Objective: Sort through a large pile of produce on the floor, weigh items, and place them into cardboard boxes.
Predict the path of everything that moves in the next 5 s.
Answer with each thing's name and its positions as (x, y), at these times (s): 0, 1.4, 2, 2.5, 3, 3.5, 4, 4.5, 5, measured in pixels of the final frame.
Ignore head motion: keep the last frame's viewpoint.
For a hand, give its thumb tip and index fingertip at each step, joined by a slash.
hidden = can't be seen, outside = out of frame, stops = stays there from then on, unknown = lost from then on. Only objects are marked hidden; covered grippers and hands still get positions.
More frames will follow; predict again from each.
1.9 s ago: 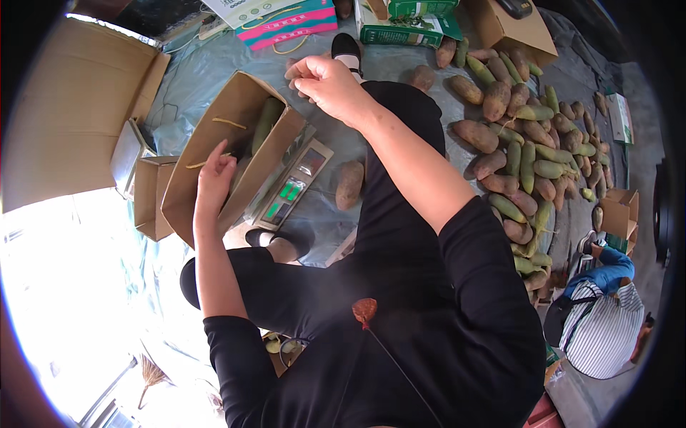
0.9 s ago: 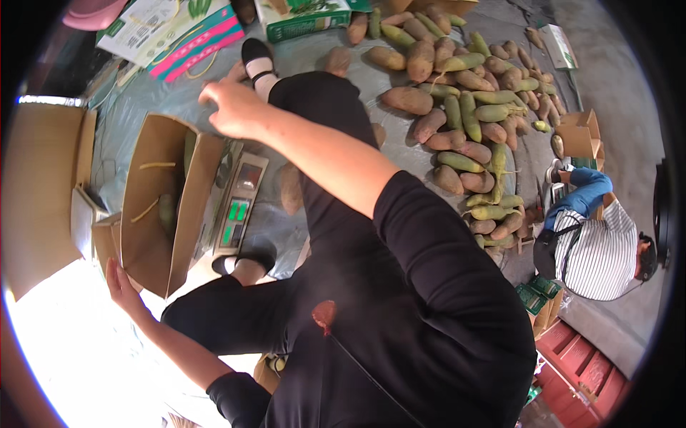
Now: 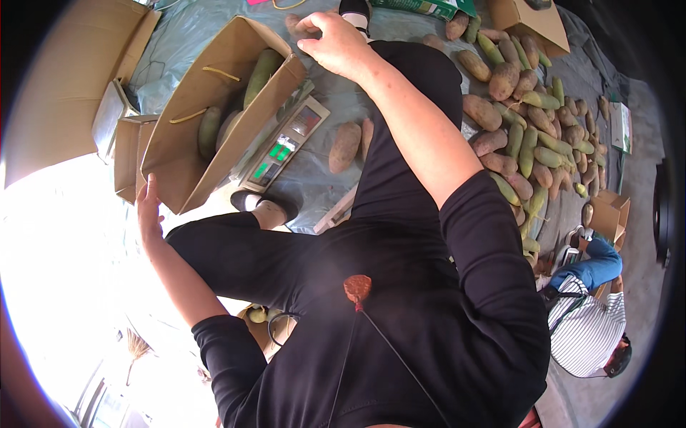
cardboard gift box with rope handles: (223, 116) (189, 280) (199, 337) stops
left hand: (152, 173)/(148, 183) (203, 324)/(201, 316) (182, 317)/(182, 317) (144, 208)/(132, 197) (238, 124)/(233, 105) (233, 117)/(229, 101) (218, 123)/(215, 108) (180, 141)/(154, 122) (187, 174)/(182, 146)
right hand: (299, 43)/(304, 26) (206, 235)/(205, 228) (147, 220)/(151, 215) outside unknown

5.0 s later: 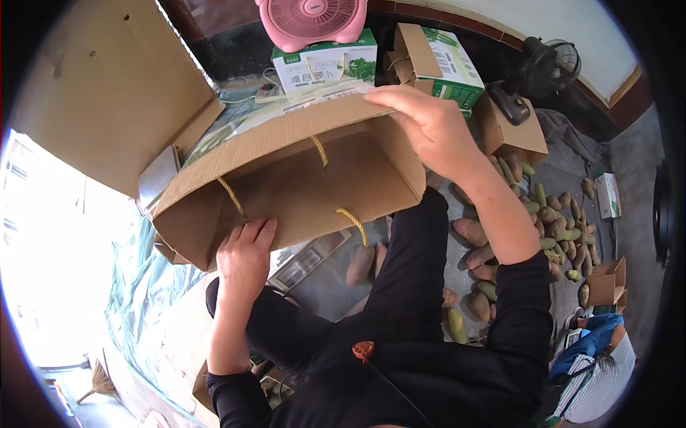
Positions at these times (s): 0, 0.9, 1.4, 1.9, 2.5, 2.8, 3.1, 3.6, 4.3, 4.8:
cardboard gift box with rope handles: (289, 182) (294, 220) (290, 220) (266, 218) stops
large brown radish: (441, 293) (441, 293) (441, 293) (441, 293) (441, 293) (441, 293) (438, 292) (433, 291) (389, 133) hidden
left hand: (268, 245)/(271, 226) (275, 265)/(282, 259) (267, 263)/(272, 256) (251, 250)/(248, 245) (249, 251)/(246, 235) (244, 253)/(236, 230) (248, 254)/(239, 229) (257, 252)/(254, 234) (267, 258)/(266, 247) (265, 257)/(264, 251)
right hand: (392, 111)/(377, 97) (363, 228)/(351, 233) (344, 192)/(336, 184) (447, 222)/(444, 216) (415, 297)/(413, 296) (450, 310)/(451, 306) (448, 306)/(448, 292) (432, 300)/(427, 284) (396, 155)/(402, 103) (280, 210)/(292, 186)

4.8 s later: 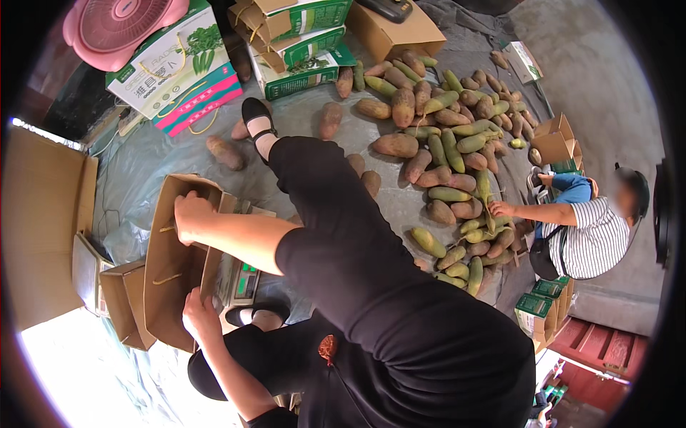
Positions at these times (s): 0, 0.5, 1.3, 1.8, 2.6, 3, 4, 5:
yellow-green radish: (428, 242) (428, 242) (428, 242) (428, 242) (428, 242) (428, 242) (411, 174) (198, 265)
left hand: (208, 298)/(203, 293) (203, 296)/(196, 289) (196, 296)/(184, 286) (197, 294)/(187, 282) (191, 300)/(182, 291) (195, 298)/(188, 288) (209, 296)/(203, 288) (209, 295)/(204, 287)
right hand: (191, 240)/(189, 207) (213, 151)/(219, 137) (443, 169)/(449, 163) (427, 194)/(431, 188) (473, 198)/(477, 197) (419, 237)/(423, 223) (421, 174)/(425, 155) (167, 259)/(162, 242)

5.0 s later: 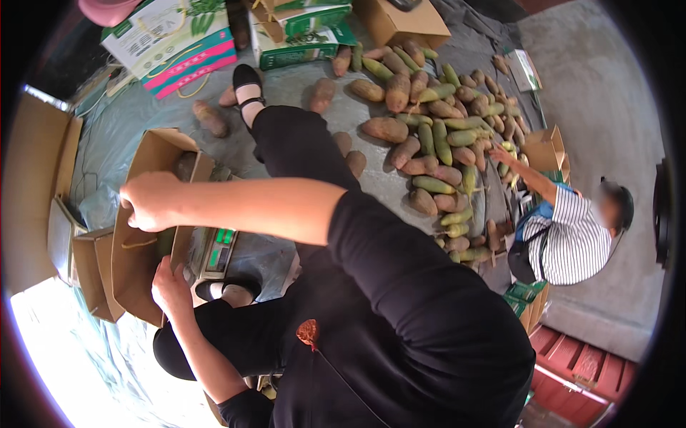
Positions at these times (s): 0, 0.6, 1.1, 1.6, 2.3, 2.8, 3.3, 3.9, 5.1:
cardboard gift box with rope handles: (161, 225) (159, 231) (149, 228) (149, 237) (160, 223) (163, 224) (160, 233) (156, 224) (159, 232)
reddish-brown radish: (420, 166) (420, 166) (420, 166) (414, 166) (400, 98) (143, 212) hidden hidden hidden
green radish with thin root: (436, 93) (436, 93) (436, 93) (436, 93) (436, 93) (436, 93) (436, 93) (436, 93) (403, 87)
left hand: (177, 269)/(173, 260) (171, 272)/(165, 264) (168, 274)/(161, 268) (162, 288)/(153, 278) (179, 271)/(175, 262) (179, 265)/(174, 256) (174, 275)/(169, 268) (167, 278)/(160, 275) (175, 274)/(171, 269)
right hand: (136, 227)/(133, 208) (384, 171)/(386, 168) (422, 178)/(434, 172) (415, 175)/(431, 166) (416, 110)/(434, 94) (151, 217)/(144, 184) (319, 78)/(319, 72) (408, 113)/(409, 115) (428, 76)/(422, 78)

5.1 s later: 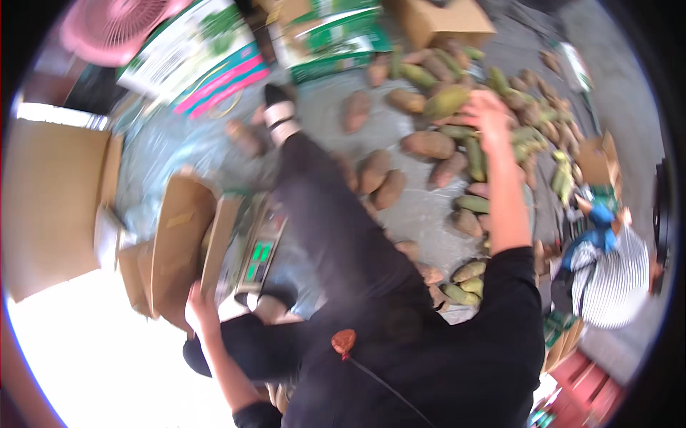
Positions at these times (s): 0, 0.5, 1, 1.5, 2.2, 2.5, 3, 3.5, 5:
cardboard gift box with rope handles: (195, 251) (196, 261) (198, 250) (193, 250) (189, 248) (180, 245) (185, 246) (194, 246) (199, 250)
green radish with thin root: (447, 103) (170, 192) hidden hidden hidden hidden hidden hidden (212, 245)
short brown radish: (467, 223) (467, 223) (467, 223) (467, 223) (466, 225) (461, 234) (453, 234) (476, 192) hidden
left hand: (209, 290)/(206, 285) (210, 290)/(204, 283) (211, 287)/(206, 281) (204, 287)/(197, 280) (200, 290)/(193, 282) (198, 291)/(189, 284) (198, 293)/(188, 286) (202, 289)/(193, 280) (208, 294)/(203, 289)
right hand: (474, 92)/(468, 93) (174, 161)/(175, 162) (266, 146)/(265, 134) (422, 223)/(423, 220) (460, 233)/(465, 214) (456, 236)/(456, 225) (448, 241)/(450, 227) (468, 193)/(488, 184) (183, 196)/(177, 171)

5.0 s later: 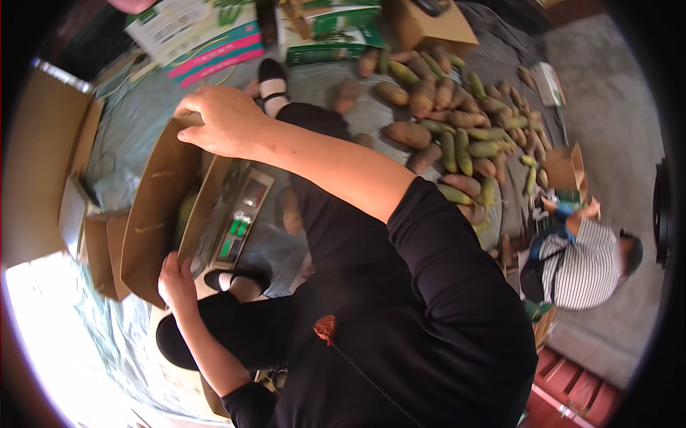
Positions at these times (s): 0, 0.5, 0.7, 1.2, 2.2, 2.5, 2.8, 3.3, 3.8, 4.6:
long green radish: (452, 196) (452, 196) (452, 196) (452, 196) (441, 200) (428, 182) (396, 115) (186, 158) (187, 192) (187, 192)
left hand: (186, 261)/(180, 256) (181, 264)/(177, 258) (186, 255)/(180, 249) (176, 263)/(165, 258) (187, 263)/(181, 259) (192, 260)/(187, 256) (194, 260)/(188, 255) (194, 257)/(187, 254) (194, 254)/(186, 248) (192, 251)/(183, 245)
right hand: (189, 131)/(187, 105) (461, 127)/(464, 125) (453, 175)/(456, 169) (414, 200)/(418, 194) (426, 194)/(430, 191) (433, 178)/(434, 173) (429, 127)/(419, 115) (183, 131)/(176, 130) (374, 107)/(372, 101) (371, 213)/(372, 212)

